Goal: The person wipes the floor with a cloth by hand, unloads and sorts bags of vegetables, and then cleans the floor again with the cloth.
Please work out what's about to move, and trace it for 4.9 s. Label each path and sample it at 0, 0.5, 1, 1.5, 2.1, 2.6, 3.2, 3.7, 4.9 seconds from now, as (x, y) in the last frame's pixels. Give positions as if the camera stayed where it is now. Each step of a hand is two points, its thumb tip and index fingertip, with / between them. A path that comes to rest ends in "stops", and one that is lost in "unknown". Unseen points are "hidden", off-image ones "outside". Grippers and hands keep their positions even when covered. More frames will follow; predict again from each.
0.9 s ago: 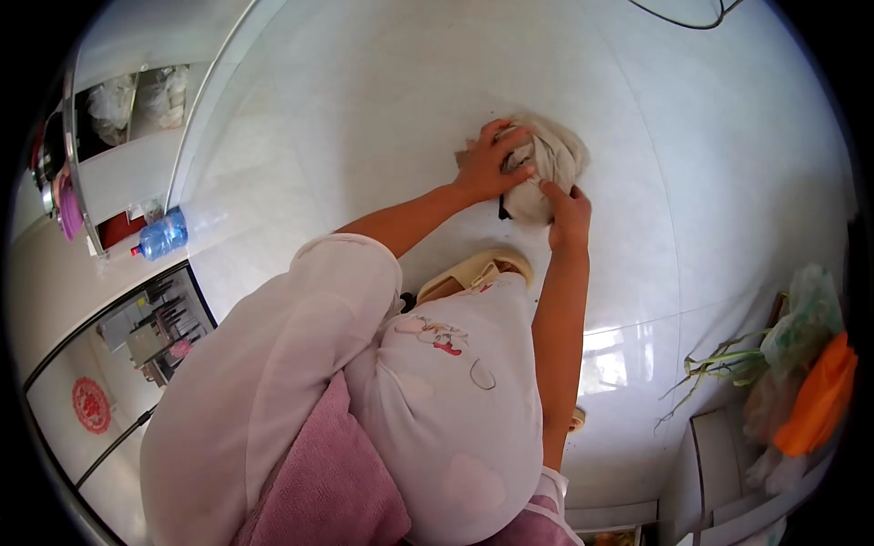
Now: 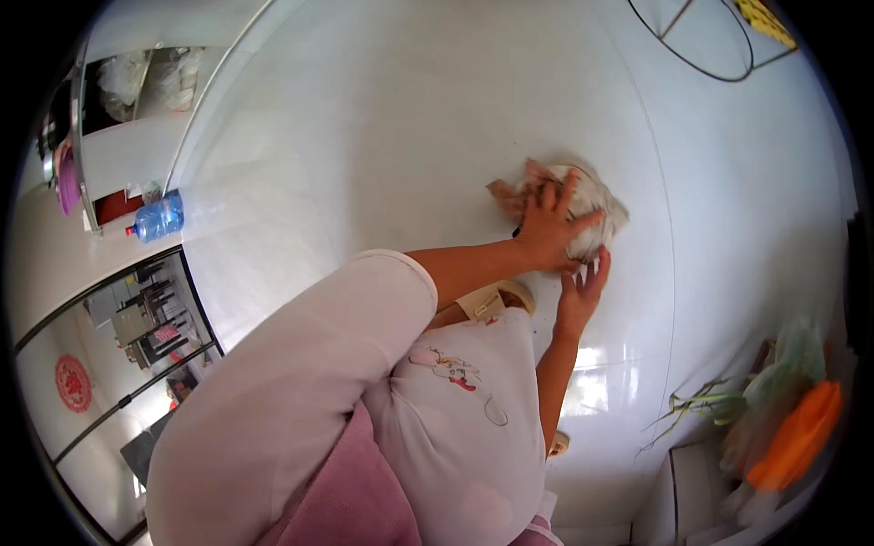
off-white cleaning cloth: (574, 209) (469, 69) (399, 149) (596, 339) (330, 160) (573, 179) (615, 316) (618, 319) (616, 430)
low white wheeled stool: hidden (394, 344) (394, 344) (394, 344) (394, 344) (394, 344) (427, 414) (449, 455) hidden
left hand: (574, 263)/(601, 216) (490, 81)/(472, 38) (421, 146)/(383, 117) (578, 367)/(607, 364) (334, 147)/(321, 135) (565, 218)/(591, 178) (589, 342)/(629, 337) (590, 327)/(631, 335) (601, 429)/(622, 414)
right hand: (570, 277)/(603, 249) (600, 337)/(624, 325) (582, 338)/(601, 329) (599, 397)/(618, 389) (585, 359)/(600, 347) (551, 363)/(558, 351) (430, 387)/(430, 384) (434, 446)/(436, 443) (594, 444)/(619, 439)

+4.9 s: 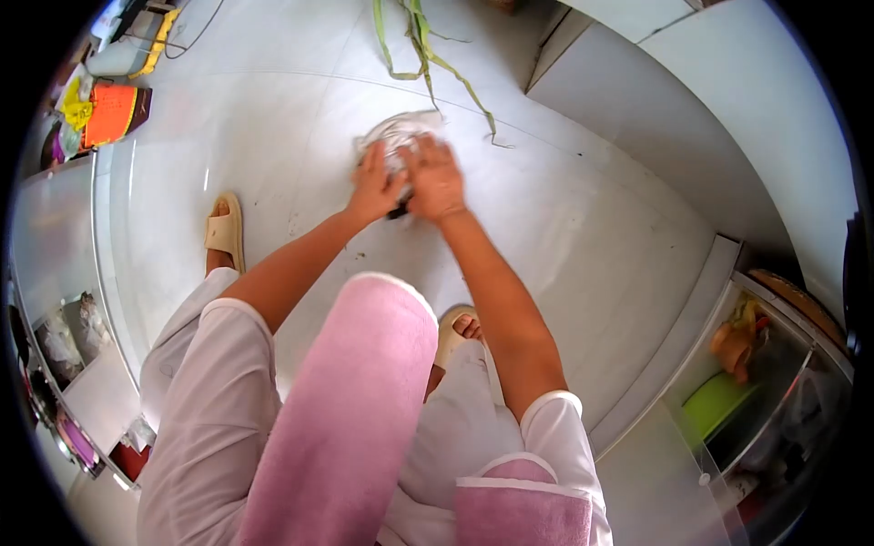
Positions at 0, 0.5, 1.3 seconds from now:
off-white cleaning cloth: (400, 153) (574, 162) (566, 154)
left hand: (402, 175)/(381, 142) (583, 184)/(584, 140) (533, 180)/(557, 155)
right hand: (412, 190)/(404, 150) (587, 189)/(595, 156) (571, 169)/(582, 140)

